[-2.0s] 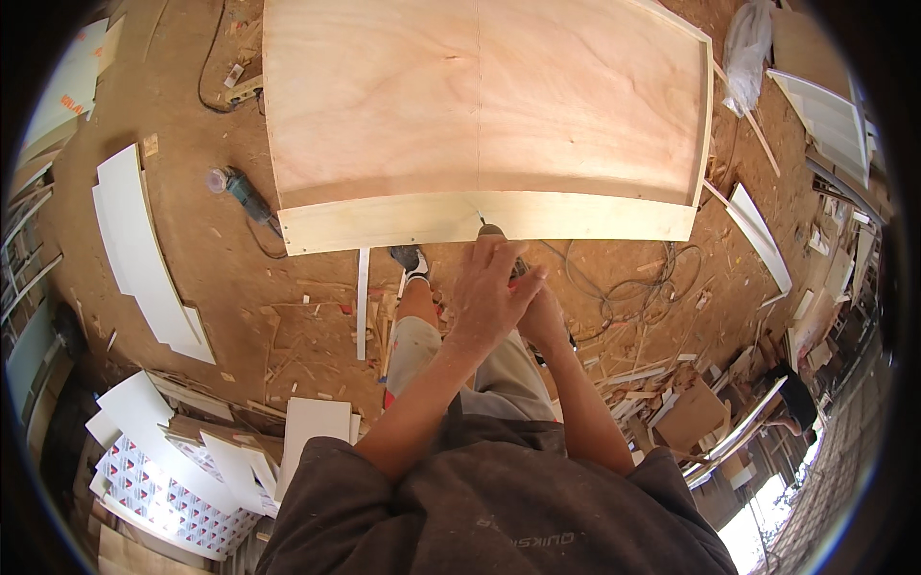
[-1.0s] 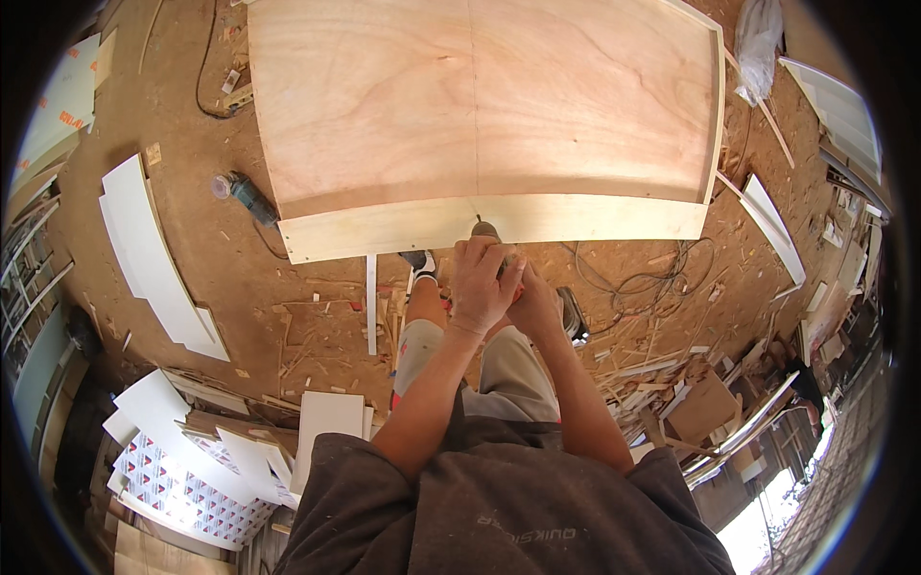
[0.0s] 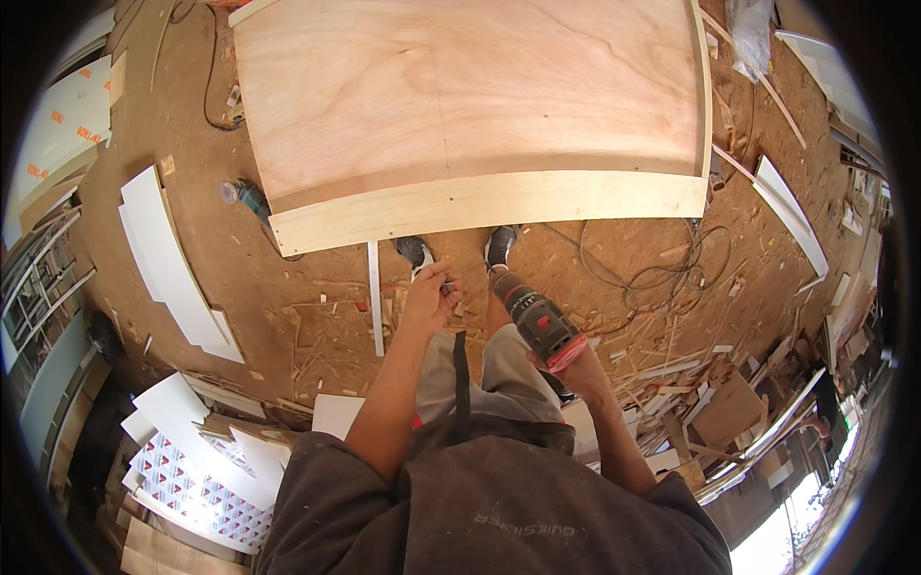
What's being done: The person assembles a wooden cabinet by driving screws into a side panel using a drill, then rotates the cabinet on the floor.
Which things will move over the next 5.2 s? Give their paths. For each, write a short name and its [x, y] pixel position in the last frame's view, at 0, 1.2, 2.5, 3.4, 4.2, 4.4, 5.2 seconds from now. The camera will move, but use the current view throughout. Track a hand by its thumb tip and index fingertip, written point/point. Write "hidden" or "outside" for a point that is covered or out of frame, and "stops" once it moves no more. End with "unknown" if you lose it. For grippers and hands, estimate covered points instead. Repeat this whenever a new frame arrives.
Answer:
black and red cordless drill: [541, 323] [569, 314] [564, 290] [562, 287] [560, 272] [548, 258] [547, 264]
single dark screw: [448, 287] [514, 246] [525, 224] stops
left hand: [442, 272]/[449, 265] [513, 225]/[534, 230] [529, 221]/[548, 229] [524, 223]/[546, 228] [596, 291]/[588, 266] [582, 279]/[578, 268] [570, 266]/[566, 259]
right hand: [529, 358]/[539, 329] [555, 348]/[565, 318] [560, 312]/[568, 293] [554, 319]/[566, 288] [550, 302]/[561, 276] [548, 294]/[558, 277] [547, 279]/[557, 255]

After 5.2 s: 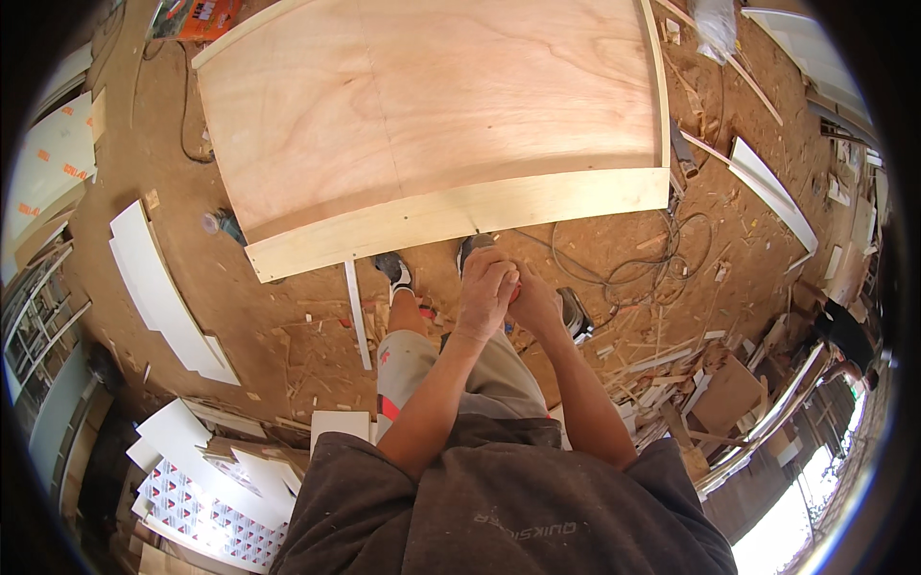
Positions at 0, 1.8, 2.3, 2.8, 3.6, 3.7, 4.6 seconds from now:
black and red cordless drill: [498, 270] [410, 486] [359, 459] [332, 489] [369, 515] stops
left hand: [517, 271]/[512, 264] [555, 486]/[553, 479] [478, 549]/[477, 544] outside [349, 563]/[346, 562] stops
right hand: [501, 284]/[511, 261] [408, 487]/[401, 482] [369, 463]/[360, 451] [346, 494]/[337, 485] [373, 514]/[370, 507] stops

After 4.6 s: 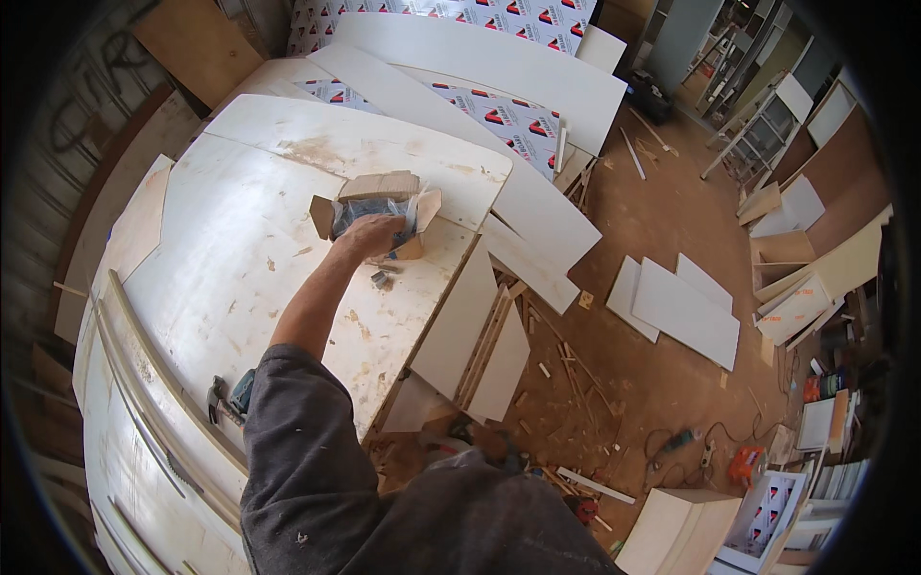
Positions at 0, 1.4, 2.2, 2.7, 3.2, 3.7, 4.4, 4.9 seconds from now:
black and red cordless drill: [581, 509] [571, 509] [544, 530] [563, 518] [580, 512] [571, 520] [563, 556] outside
handful of dark screws: [386, 227] [378, 224] [370, 209] [364, 199] [352, 219] [354, 216] [613, 512] outside
left hand: [393, 237]/[400, 228] [382, 235]/[390, 228] [377, 215]/[378, 212] [376, 203]/[371, 201] [350, 208]/[351, 204] [349, 194]/[347, 196] [620, 502]/[621, 508] outside
right hand: [566, 497]/[572, 494] [557, 503]/[565, 500] [531, 533]/[539, 533] [549, 515]/[552, 513] [566, 501]/[570, 499] [561, 514]/[566, 511] [548, 562]/[554, 561] outside

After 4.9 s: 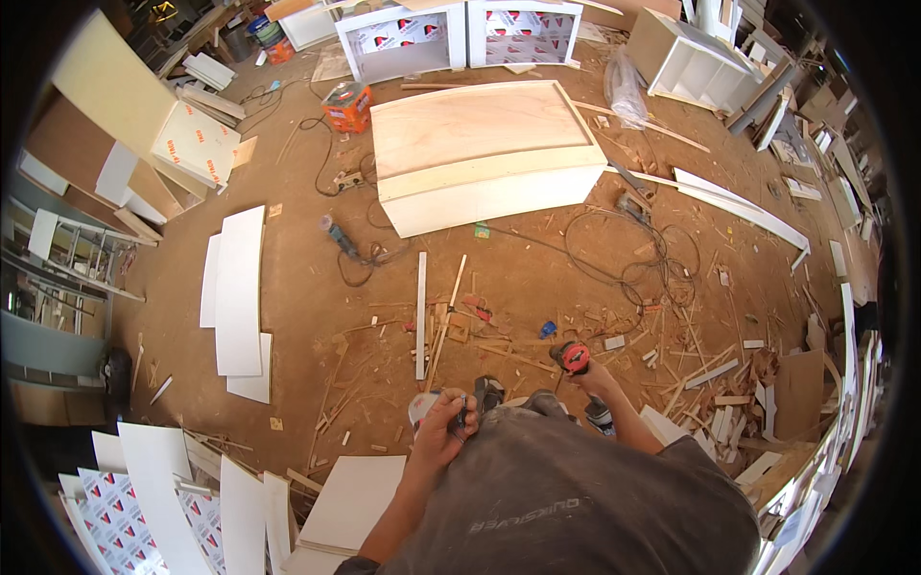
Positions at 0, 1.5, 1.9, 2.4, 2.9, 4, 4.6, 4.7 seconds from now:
black and red cordless drill: [573, 358] [619, 99] [626, 97] [616, 132] [579, 160] [586, 158] [577, 157] [569, 139]
handful of dark screws: [459, 417] [555, 85] [567, 85] [572, 133] [559, 173] [564, 174] hidden hidden
left hand: [458, 400]/[461, 396] [562, 82]/[558, 80] [574, 84]/[571, 82] [571, 127]/[572, 130] [554, 163]/[561, 165] [561, 169]/[563, 172] [588, 112]/[584, 110] [587, 117]/[583, 114]
right hand: [568, 379]/[575, 370] [623, 109]/[620, 106] [631, 103]/[627, 103] [616, 134]/[613, 137] [582, 163]/[584, 164] [586, 161]/[589, 161] [583, 160]/[584, 158] [581, 155]/[581, 151]

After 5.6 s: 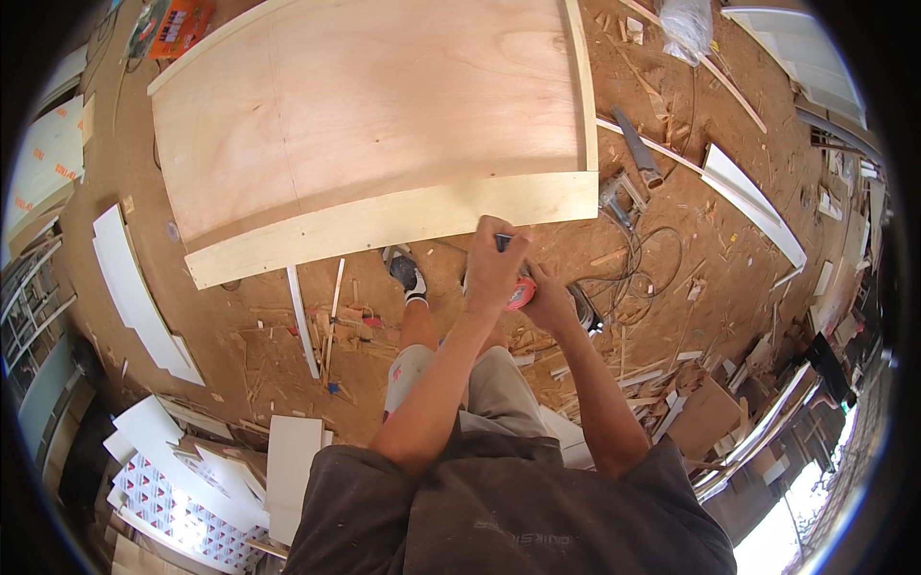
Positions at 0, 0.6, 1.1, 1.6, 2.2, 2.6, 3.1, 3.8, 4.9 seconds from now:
black and red cordless drill: [517, 287] [615, 328] [628, 327] [628, 318] [620, 283] [620, 279] [621, 279] [611, 270] [601, 255]
handful of dark screws: [502, 241] [558, 262] [581, 263] [589, 257] hidden hidden hidden [539, 293] [527, 270]
left hand: [522, 234]/[506, 234] [569, 234]/[562, 246] [590, 240]/[583, 251] [594, 232]/[594, 244] [587, 219]/[595, 230] [587, 221]/[594, 229] [586, 219]/[594, 230] [545, 273]/[549, 269] [535, 246]/[531, 243]
right hand: [512, 294]/[522, 259] [593, 355]/[598, 340] [612, 350]/[612, 342] [610, 339]/[609, 328] [609, 300]/[614, 294] [608, 296]/[613, 288] [607, 297]/[615, 286] [605, 290]/[614, 274] [603, 274]/[614, 256]

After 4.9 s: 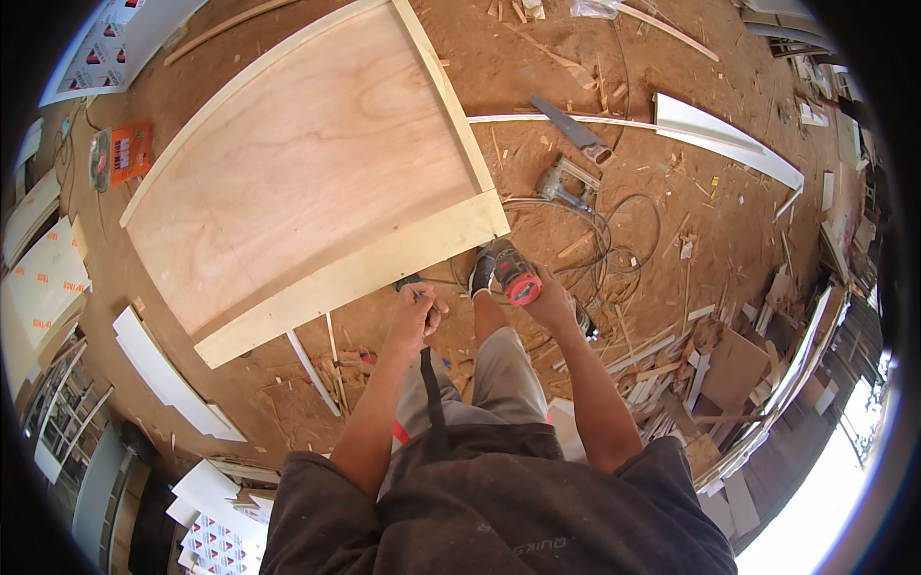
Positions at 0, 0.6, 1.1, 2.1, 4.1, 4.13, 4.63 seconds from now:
black and red cordless drill: [514, 273] [520, 267] [562, 284] [548, 251] [523, 225] stops
handful of dark screws: [430, 312] [471, 273] [493, 242] hidden hidden hidden hidden
left hand: [431, 289]/[432, 285] [461, 247]/[478, 251] [487, 213]/[494, 218] [498, 203]/[517, 206] [562, 205]/[553, 198] [561, 204]/[551, 197] [546, 196]/[537, 193]
right hand: [517, 292]/[530, 269] [527, 291]/[537, 257] [563, 320]/[565, 296] [547, 278]/[555, 268] [533, 258]/[542, 234] [531, 257]/[542, 231] [526, 257]/[537, 228]

